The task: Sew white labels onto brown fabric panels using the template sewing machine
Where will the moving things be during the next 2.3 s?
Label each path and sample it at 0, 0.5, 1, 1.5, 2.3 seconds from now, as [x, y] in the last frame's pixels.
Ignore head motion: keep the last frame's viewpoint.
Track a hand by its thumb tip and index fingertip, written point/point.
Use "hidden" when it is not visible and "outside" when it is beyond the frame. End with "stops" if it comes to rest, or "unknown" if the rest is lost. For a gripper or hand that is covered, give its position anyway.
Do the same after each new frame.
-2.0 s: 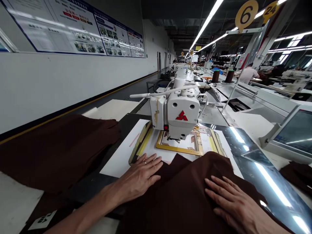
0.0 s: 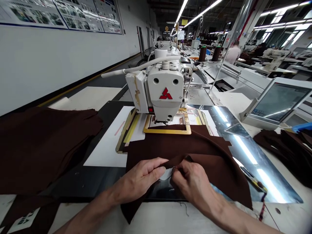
large brown fabric panel: [183, 153] [181, 148] [180, 150] [175, 168] [169, 139]
left hand: [167, 168]/[172, 162] [163, 163]/[168, 157] [165, 168]/[172, 159] [154, 177]/[160, 162] [140, 137]/[142, 126]
right hand: [177, 171]/[179, 179] [185, 192]/[191, 199] [177, 173]/[174, 174] [203, 174]/[195, 159] [192, 137]/[191, 126]

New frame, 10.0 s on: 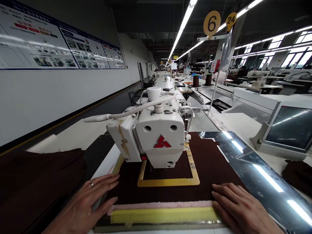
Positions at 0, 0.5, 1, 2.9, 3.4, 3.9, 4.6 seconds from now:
large brown fabric panel: [172, 174] [185, 168] [197, 163] stops
small brown fabric piece with white label: hidden hidden hidden outside [300, 186] outside outside
left hand: [112, 200]/[119, 182] [116, 204]/[124, 182] [118, 202]/[127, 184] unknown
right hand: [220, 204]/[212, 195] [221, 195]/[216, 190] [228, 193]/[219, 182] outside outside outside/[204, 231] [206, 228]/[210, 233]

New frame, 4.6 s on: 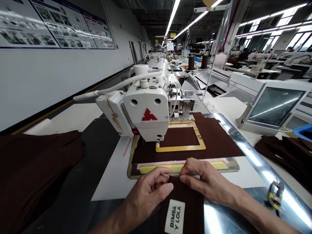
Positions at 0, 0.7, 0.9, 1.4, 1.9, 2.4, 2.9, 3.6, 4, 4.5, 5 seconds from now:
small brown fabric piece with white label: [181, 209] [183, 215] [180, 220] [170, 212] [172, 208] [181, 206] [181, 203] [186, 191] [185, 143] [192, 140] [194, 141]
left hand: [171, 185]/[172, 174] [173, 180]/[173, 183] [172, 179]/[166, 193] [169, 174]/[168, 177] [163, 168]/[155, 184] [162, 173]/[158, 187] [158, 177]/[154, 191] [162, 170]/[157, 186] [159, 154]/[158, 162] [165, 151]/[169, 145] [167, 150]/[166, 153]
right hand: [183, 178]/[186, 182] [178, 178]/[180, 184] [177, 181]/[180, 188] [181, 182]/[186, 188] [179, 181]/[184, 186] [183, 164]/[182, 161] [181, 168]/[183, 171] [181, 153]/[185, 164] [165, 129]/[168, 129] [173, 130]/[174, 130] [176, 130]/[176, 130]

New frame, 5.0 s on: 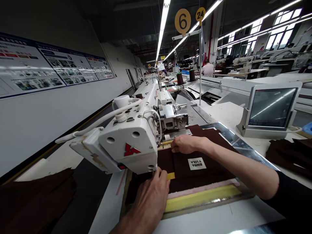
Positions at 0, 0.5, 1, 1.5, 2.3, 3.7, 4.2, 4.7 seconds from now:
small brown fabric piece with white label: [196, 162] [183, 162] [179, 163] [177, 160] [176, 158] [178, 158] [178, 160] [177, 161]
left hand: [166, 180]/[166, 183] [160, 204]/[164, 200] [161, 191]/[165, 178] [150, 187]/[156, 179] [155, 184]/[161, 177] unknown
right hand: [174, 151]/[175, 151] [160, 154]/[162, 150] [160, 150]/[161, 153] [164, 171]/[165, 172] [161, 178]/[164, 177] [162, 177]/[165, 175] [164, 152]/[165, 155] [161, 150]/[162, 150]

